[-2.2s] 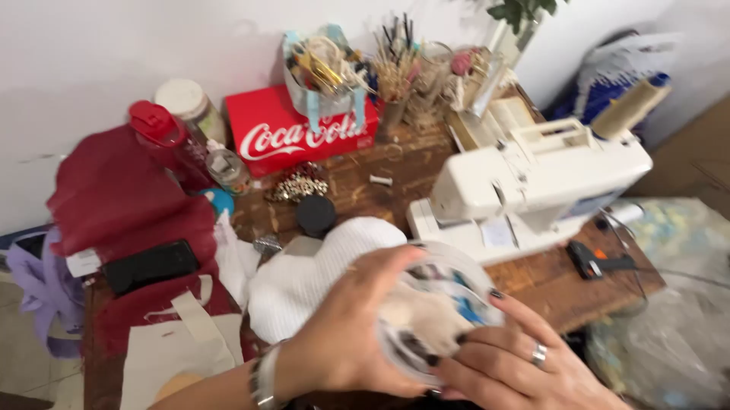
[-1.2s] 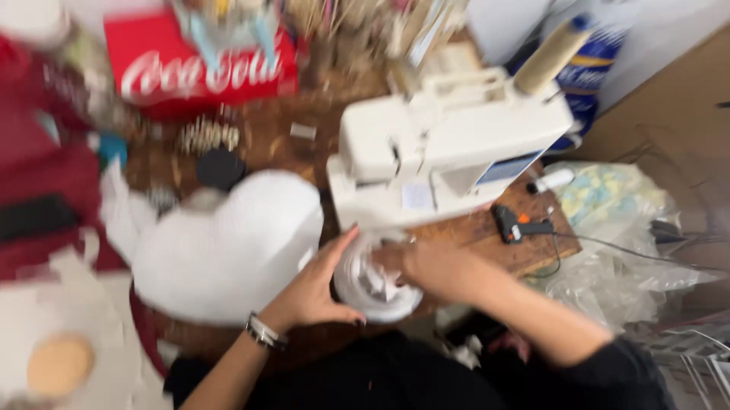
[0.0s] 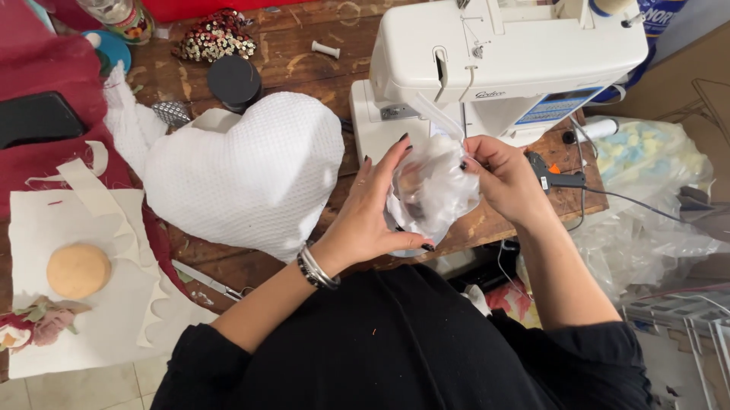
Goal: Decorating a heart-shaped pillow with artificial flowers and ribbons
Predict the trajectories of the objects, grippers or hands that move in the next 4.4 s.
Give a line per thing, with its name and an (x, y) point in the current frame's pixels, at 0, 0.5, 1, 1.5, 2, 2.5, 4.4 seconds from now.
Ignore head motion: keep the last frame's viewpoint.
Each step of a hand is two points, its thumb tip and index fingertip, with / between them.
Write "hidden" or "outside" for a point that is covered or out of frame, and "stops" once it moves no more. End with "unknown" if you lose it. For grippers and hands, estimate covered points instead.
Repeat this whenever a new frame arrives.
bundle of fabric scraps, tapes and plastic bag: (433, 182) (412, 186) (373, 152) (280, 118) (243, 175) (281, 159) (397, 213)
left hand: (433, 250)/(405, 141) (440, 207)/(422, 140) (370, 163)/(367, 134) (277, 148)/(297, 122) (250, 134)/(286, 94) (249, 159)/(266, 137) (393, 215)/(422, 177)
right hand: (457, 162)/(454, 158) (449, 176)/(437, 167) (447, 163)/(446, 147) (461, 176)/(452, 164) (404, 210)/(405, 206) (368, 94)/(367, 94) (436, 180)/(433, 182)

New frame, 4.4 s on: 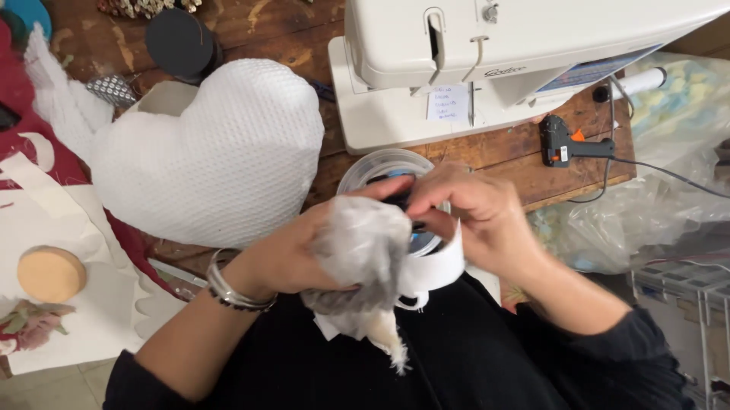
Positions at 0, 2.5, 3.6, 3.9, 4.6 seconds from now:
clear round plastic container: (388, 191) (388, 191) (388, 191) (408, 202) (405, 207)
bundle of fabric scraps, tapes and plastic bag: (367, 262) (439, 225) (391, 203) (417, 204) (432, 235)
long white velcro strip: hidden (585, 225) (562, 229) (556, 230) (574, 195)
left hand: (356, 282)/(401, 208) (426, 239)/(436, 204) (379, 263)/(383, 171) (407, 221)/(425, 197) (474, 223)/(479, 221)
right hand: (418, 213)/(415, 213) (728, 155)/(676, 151) (398, 219)/(430, 223) (521, 227)/(527, 208) (724, 155)/(633, 99)

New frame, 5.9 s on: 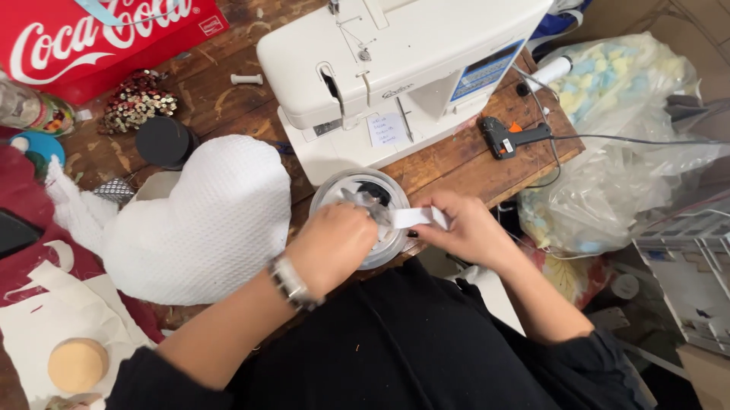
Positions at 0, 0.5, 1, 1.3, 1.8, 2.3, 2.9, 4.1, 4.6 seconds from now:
clear round plastic container: (360, 216) (354, 238) outside outside outside (28, 21) hidden hidden hidden
bundle of fabric scraps, tapes and plastic bag: (367, 207) (364, 219) (37, 124) outside hidden hidden hidden hidden hidden
long white velcro strip: (437, 216) (474, 202) (429, 193) (406, 188) (425, 157) (395, 201) (336, 273) (212, 351) (200, 372)
left hand: (372, 230)/(367, 239) (367, 269)/(360, 252) (75, 201)/(41, 214) outside (308, 163)/(292, 115) (379, 219)/(381, 188) (342, 309)/(322, 254) (205, 342)/(195, 317) (198, 386)/(203, 372)
right hand: (416, 229)/(417, 205) (391, 259)/(388, 231) (438, 159)/(417, 171) (412, 188)/(406, 189) (470, 111)/(454, 111) (408, 192)/(409, 179) (363, 249)/(361, 238) (229, 323)/(216, 327) (202, 358)/(193, 358)

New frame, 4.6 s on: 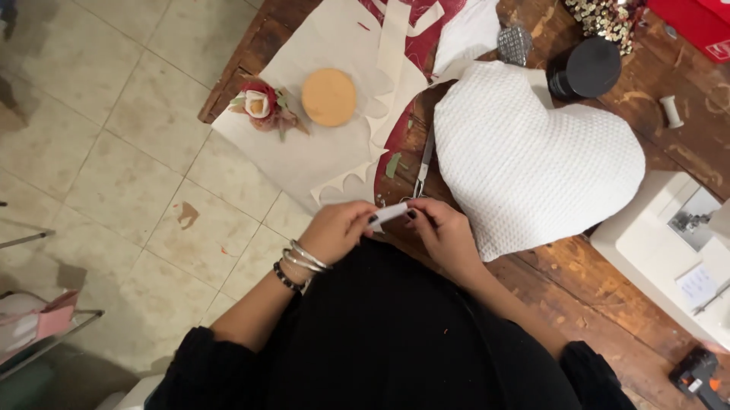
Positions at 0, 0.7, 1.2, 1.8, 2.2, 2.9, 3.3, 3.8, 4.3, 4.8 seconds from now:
long white velcro strip: (389, 213) (382, 195) (382, 188) (396, 206) (391, 209) (385, 207) (386, 215) (385, 154) (440, 87) (505, 7)
silver metal scissors: (422, 177) (418, 220) (462, 236) (402, 237) (395, 238) (395, 240) (396, 242) (427, 245) (499, 267) (511, 271)
left hand: (370, 215)/(381, 210) (366, 194)/(373, 193) (364, 193)/(370, 194) (380, 208)/(382, 204) (377, 209)/(379, 211) (375, 206)/(374, 210) (379, 216)/(379, 218) (384, 148)/(383, 150) (456, 95)/(437, 111) (391, 186)/(393, 179)
right hand: (409, 211)/(406, 203) (434, 252)/(437, 231) (439, 282)/(446, 260) (391, 274)/(402, 264) (383, 271)/(395, 264) (387, 268)/(396, 267) (387, 265)/(397, 265) (436, 281)/(439, 261) (520, 301)/(523, 281) (465, 217)/(459, 207)

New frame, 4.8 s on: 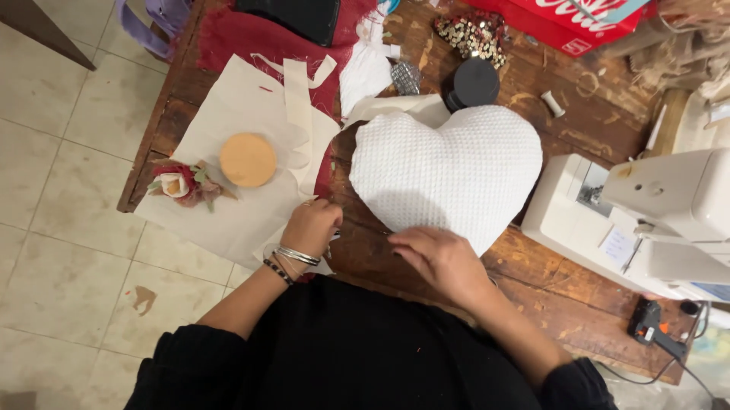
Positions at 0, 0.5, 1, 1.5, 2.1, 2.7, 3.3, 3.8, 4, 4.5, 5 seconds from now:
small white velcro piece: (335, 232) (396, 136) (392, 140) (396, 163) (370, 219) (342, 255) (320, 261) (332, 258) (333, 263) (363, 261) (391, 249)
red and pink artificial flower cluster: (182, 186) (182, 186) (182, 186) (182, 186) (182, 186) (182, 186) (182, 186) (182, 186) (182, 186) (143, 201) (272, 213)
left hand: (335, 230)/(335, 224) (386, 142)/(380, 138) (383, 138)/(381, 133) (387, 163)/(390, 157) (372, 225)/(373, 222) (341, 262)/(344, 259) (307, 266)/(311, 261) (254, 231)/(232, 215) (202, 209)/(174, 152) (146, 214)/(126, 169) (269, 226)/(265, 170)
right hand: (399, 250)/(390, 242) (410, 128)/(407, 126) (403, 141)/(406, 134) (408, 155)/(412, 147) (375, 235)/(374, 225) (351, 259)/(356, 264) (368, 252)/(365, 248) (345, 253)/(341, 246) (345, 261)/(343, 251) (376, 256)/(372, 250) (406, 247)/(404, 235)

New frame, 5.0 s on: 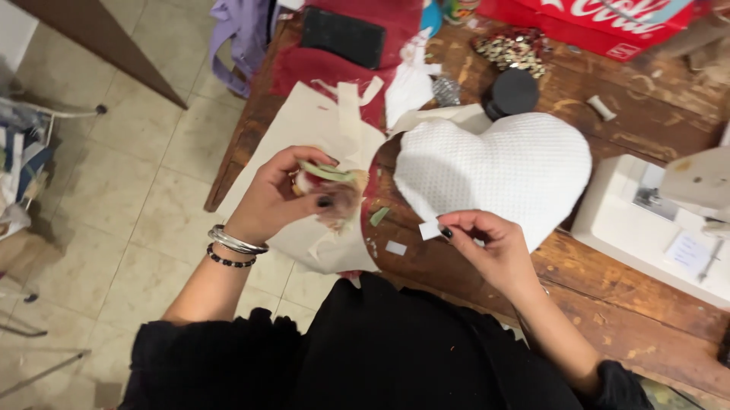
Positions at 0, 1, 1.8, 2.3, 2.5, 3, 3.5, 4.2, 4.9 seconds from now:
small white velcro piece: (430, 230) (482, 126) (522, 119) (523, 232) (503, 256) stops
red and pink artificial flower cluster: (327, 190) (441, 153) (448, 134) (439, 135) (460, 137) (453, 153) (439, 137) (443, 136) (529, 167)
left hand: (325, 200)/(323, 156) (437, 170)/(444, 125) (436, 146)/(432, 100) (447, 145)/(436, 118) (456, 156)/(445, 127) (453, 169)/(448, 131) (437, 153)/(435, 129) (444, 149)/(445, 124) (516, 188)/(531, 134)
right hand: (444, 229)/(442, 218) (491, 130)/(491, 121) (533, 126)/(538, 121) (536, 232)/(536, 217) (514, 258)/(512, 234) (508, 266)/(508, 241) (505, 268)/(506, 241) (505, 266)/(506, 240) (512, 262)/(520, 248)

